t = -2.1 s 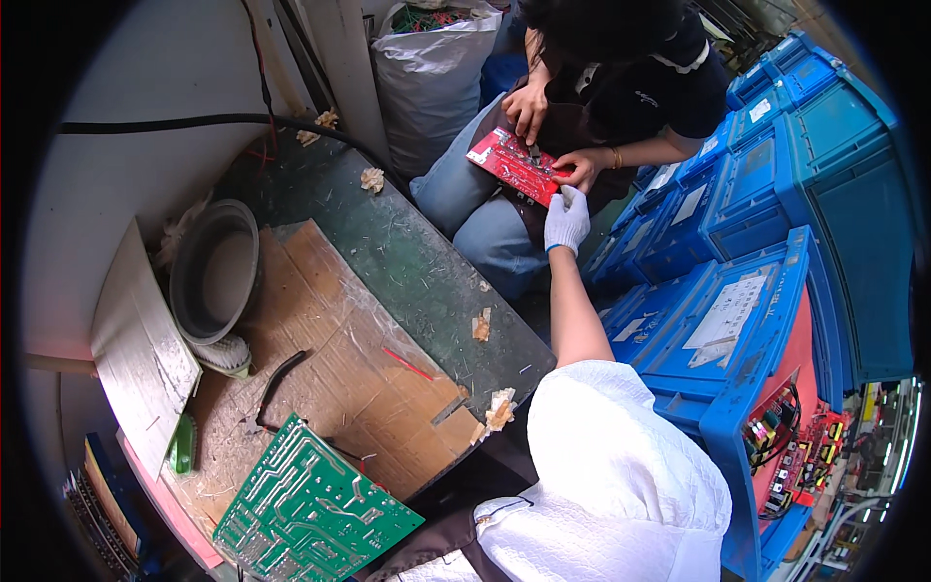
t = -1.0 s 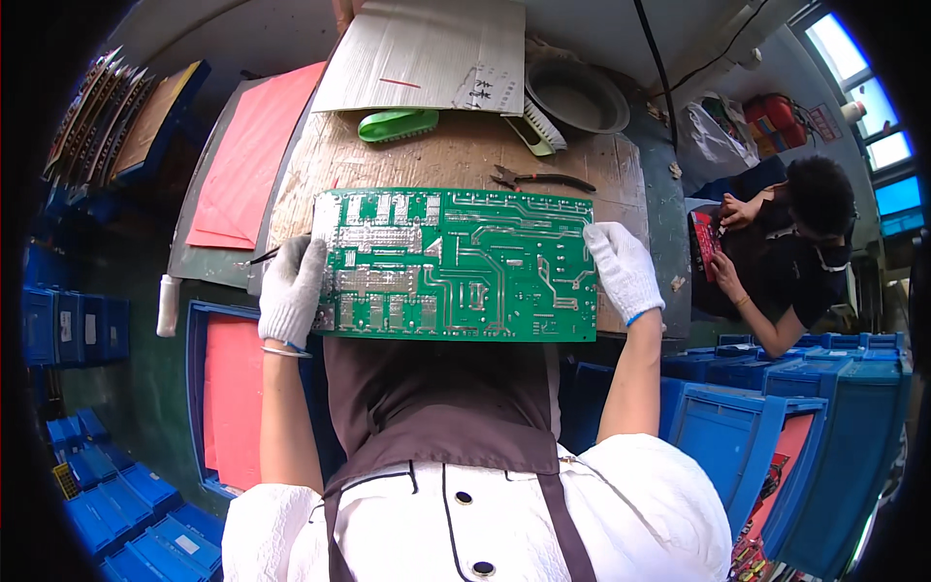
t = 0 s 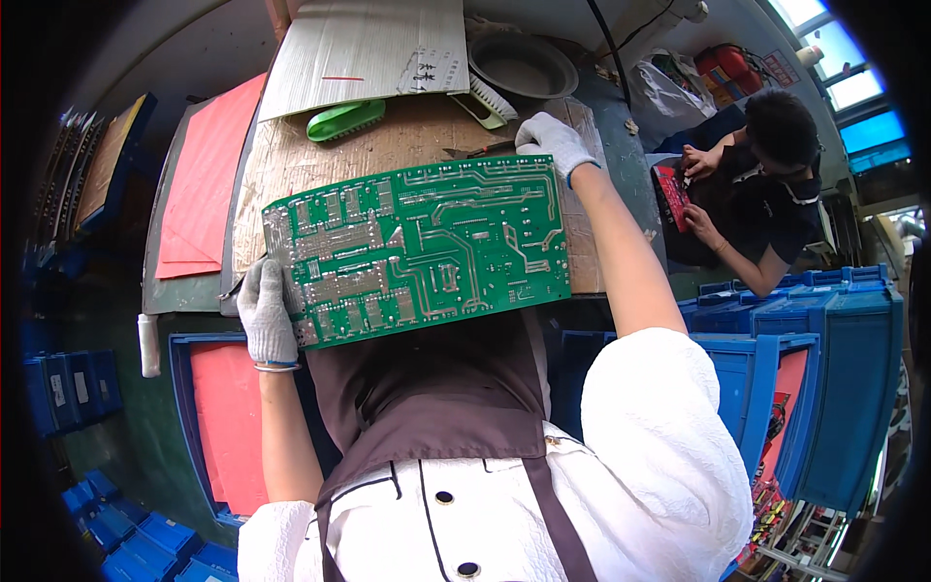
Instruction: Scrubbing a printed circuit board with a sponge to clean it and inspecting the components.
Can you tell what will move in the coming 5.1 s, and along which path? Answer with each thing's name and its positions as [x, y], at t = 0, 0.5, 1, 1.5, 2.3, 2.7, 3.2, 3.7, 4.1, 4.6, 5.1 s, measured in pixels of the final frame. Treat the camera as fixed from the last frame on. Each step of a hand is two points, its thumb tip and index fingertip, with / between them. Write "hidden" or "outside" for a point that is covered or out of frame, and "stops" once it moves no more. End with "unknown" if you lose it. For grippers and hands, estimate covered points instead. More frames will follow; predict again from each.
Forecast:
large green printed circuit board: [419, 247] [414, 248] [413, 246] [410, 247] [412, 247] [411, 244] [408, 247] [403, 246] [398, 243] [384, 241] [379, 251]
pale yellow-green scrub brush: [486, 102] [486, 102] [486, 102] [486, 102] [486, 102] [486, 102] [481, 99] [480, 103] [507, 115] [490, 118] [469, 121]
thin red pick tool: [342, 79] [342, 79] [342, 79] [342, 79] [342, 79] [342, 79] [342, 79] [342, 79] [342, 79] [350, 69] [317, 161]
left hand: [267, 265]/[276, 261] [267, 265]/[279, 262] [271, 262]/[283, 256] [273, 260]/[285, 255] [274, 259]/[287, 254] [275, 259]/[288, 253] [281, 259]/[293, 258] [284, 257]/[296, 253] [282, 258]/[293, 255] [286, 256]/[298, 253] [289, 259]/[302, 257]
right hand: [515, 156]/[513, 146] [497, 204]/[532, 144] [518, 187]/[561, 144] [452, 230]/[503, 152] [470, 257]/[483, 228] [553, 175]/[566, 148] [491, 131]/[505, 120] [507, 109]/[511, 95] [536, 121]/[541, 107] [357, 77]/[369, 67] [301, 186]/[291, 186]

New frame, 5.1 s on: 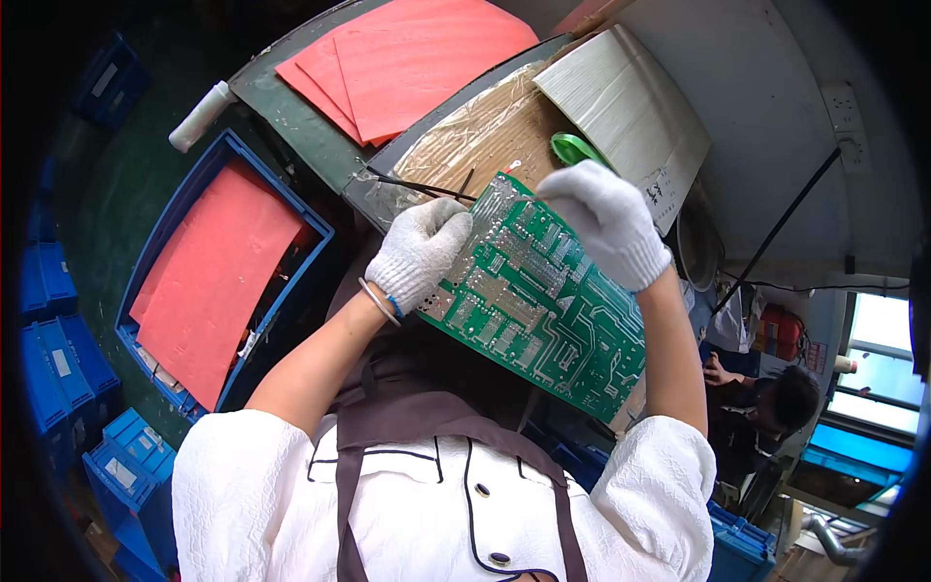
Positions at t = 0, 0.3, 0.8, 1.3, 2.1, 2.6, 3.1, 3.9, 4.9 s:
thin red pick tool: [559, 180] [502, 242] [503, 235] [505, 232] [502, 238] [502, 237] [503, 239] [488, 254] [477, 273]
right hand: [556, 199]/[551, 190] [522, 235]/[514, 232] [524, 218]/[522, 216] [526, 216]/[522, 216] [520, 221]/[515, 222] [520, 222]/[514, 221] [526, 220]/[521, 220] [503, 255]/[494, 252] [505, 257]/[496, 256]

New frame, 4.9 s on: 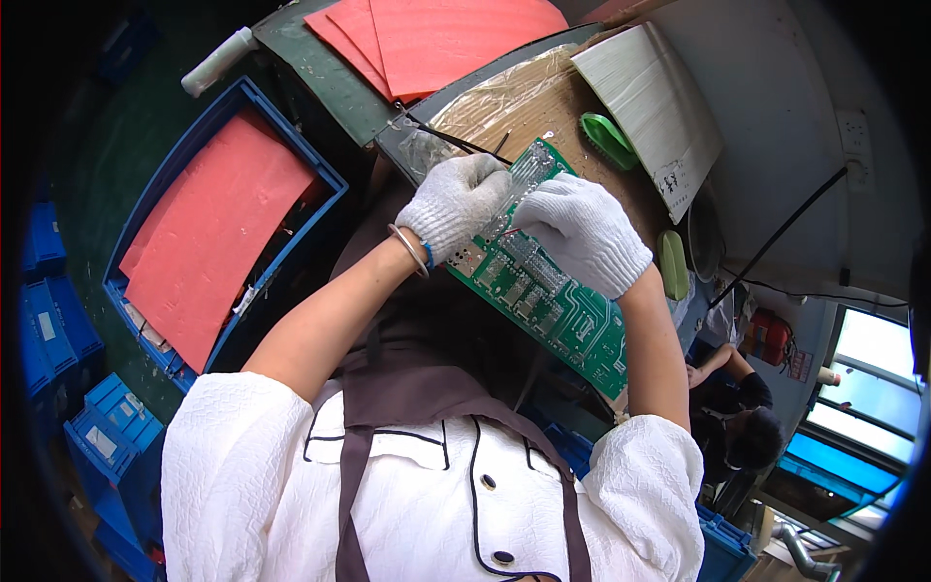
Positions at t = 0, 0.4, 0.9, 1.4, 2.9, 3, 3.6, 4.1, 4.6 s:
thin red pick tool: [508, 233] [518, 216] [508, 233] [518, 218] [489, 313] stops
right hand: [534, 220]/[526, 219] [538, 215]/[530, 210] [529, 222]/[519, 218] [547, 217]/[538, 207] [495, 340]/[494, 324] [495, 340]/[495, 324] [489, 333]/[492, 320] stops

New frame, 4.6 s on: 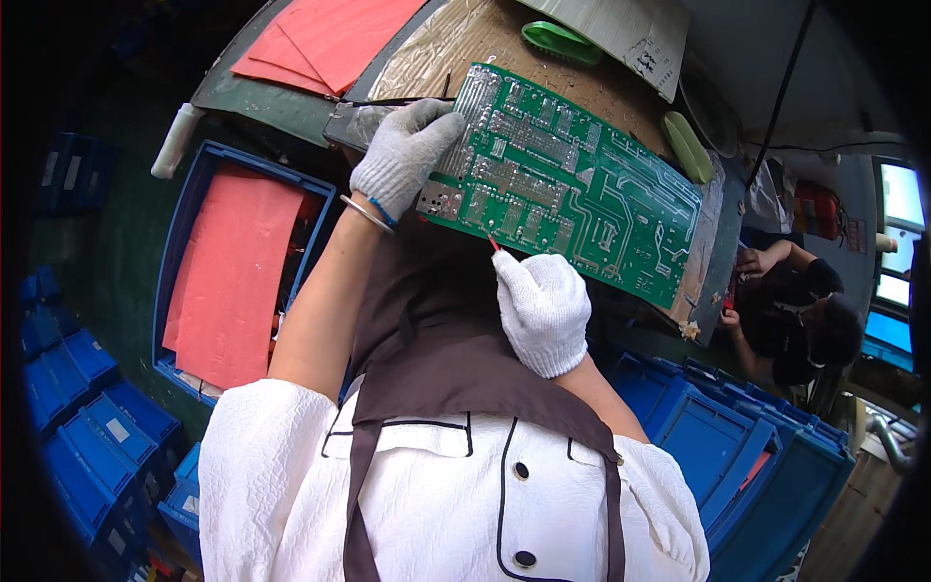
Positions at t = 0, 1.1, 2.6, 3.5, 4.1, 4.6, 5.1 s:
thin red pick tool: [495, 244] [490, 240] [503, 251] [498, 248] [644, 317] [640, 304] [620, 299]
left hand: [461, 122]/[461, 119] [460, 122]/[461, 117] [458, 122]/[458, 121] [454, 118]/[457, 115] [440, 118]/[443, 114] [427, 117]/[429, 111] [424, 117]/[428, 112]
right hand: [502, 274]/[496, 256] [502, 272]/[494, 254] [498, 280]/[501, 262] [487, 278]/[493, 257] [627, 330]/[636, 321] [626, 322]/[635, 310] [610, 318]/[620, 306]

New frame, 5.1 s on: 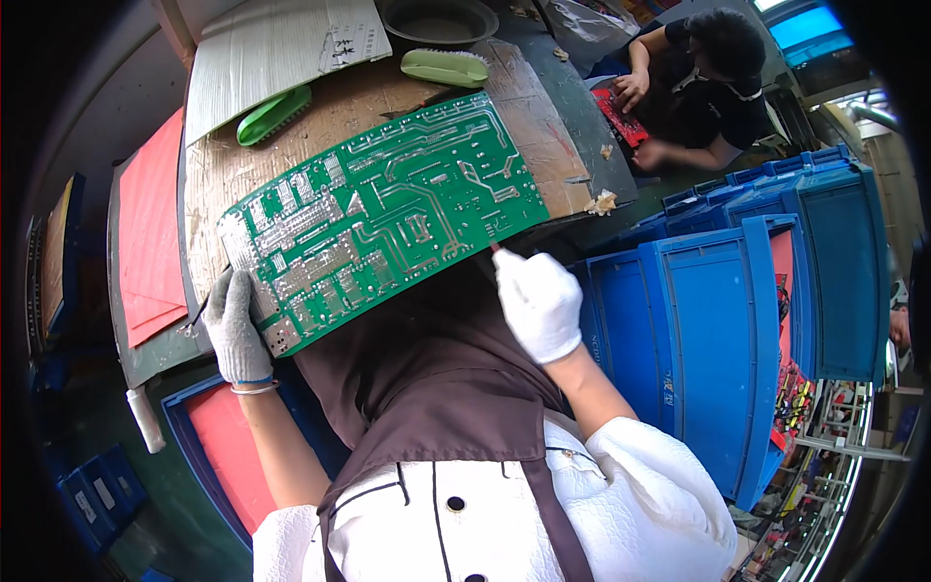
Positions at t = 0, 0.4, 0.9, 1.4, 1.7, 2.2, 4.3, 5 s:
large green printed circuit board: [383, 217] [384, 216] [386, 221] [382, 220] [385, 222] [382, 216] [364, 228] [387, 215]
thin red pick tool: [495, 247] [516, 212] [540, 174] [560, 143] hidden hidden [258, 67] [258, 67]
left hand: [235, 277]/[240, 266] [237, 277]/[241, 266] [240, 280]/[246, 272] [228, 284]/[234, 276] [239, 282]/[241, 275] [234, 282]/[238, 271] [184, 359]/[207, 334] [241, 266]/[258, 275]
right hand: [504, 270]/[499, 255] [565, 217]/[567, 199] [568, 187]/[570, 179] [571, 174]/[571, 154] [552, 156]/[555, 147] [518, 203]/[544, 183] [554, 153]/[545, 138] [439, 78]/[433, 61]

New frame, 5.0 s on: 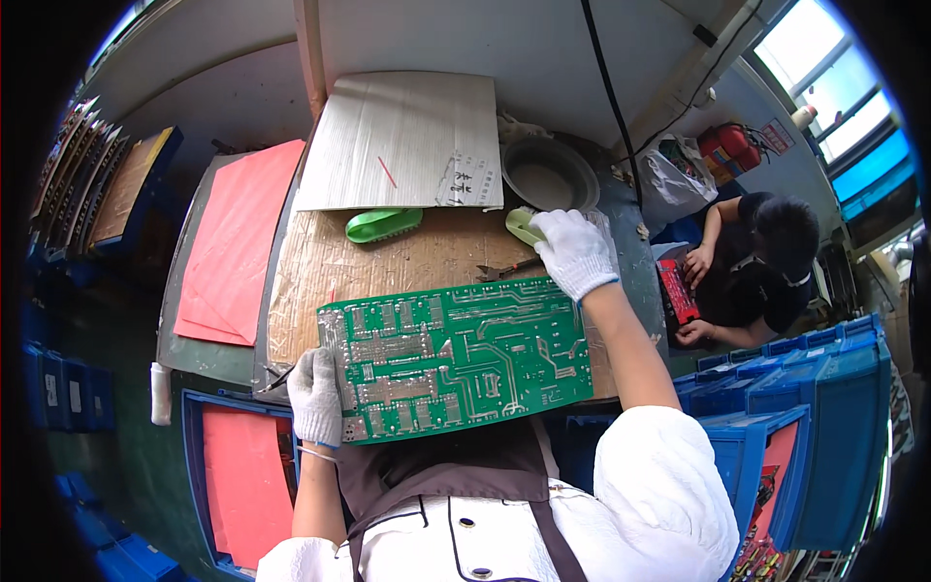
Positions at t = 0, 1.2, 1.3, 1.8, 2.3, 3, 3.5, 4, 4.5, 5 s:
large green printed circuit board: [457, 359] [462, 358] [455, 359] [430, 363] [443, 353] [431, 356] [436, 360] [431, 360] stops
bright green scrub brush: [384, 224] [559, 168] [549, 163] [553, 159] [359, 337] [359, 410] [346, 301] [375, 424] [424, 361] [366, 322]
left hand: [320, 351]/[330, 363] [324, 353]/[336, 359] [319, 357]/[331, 361] [315, 415]/[326, 398] [342, 414]/[339, 392] [348, 415]/[352, 395] [317, 413]/[360, 381] [297, 419]/[354, 379] [320, 412]/[356, 381] [329, 411]/[362, 382]
right hand: [535, 247]/[535, 228] [537, 152]/[561, 148] [537, 152]/[553, 144] [546, 158]/[543, 137] [359, 370]/[348, 337] [358, 402]/[341, 368] [336, 297]/[333, 267] [391, 421]/[373, 391] [401, 370]/[390, 339] [366, 355]/[355, 320]

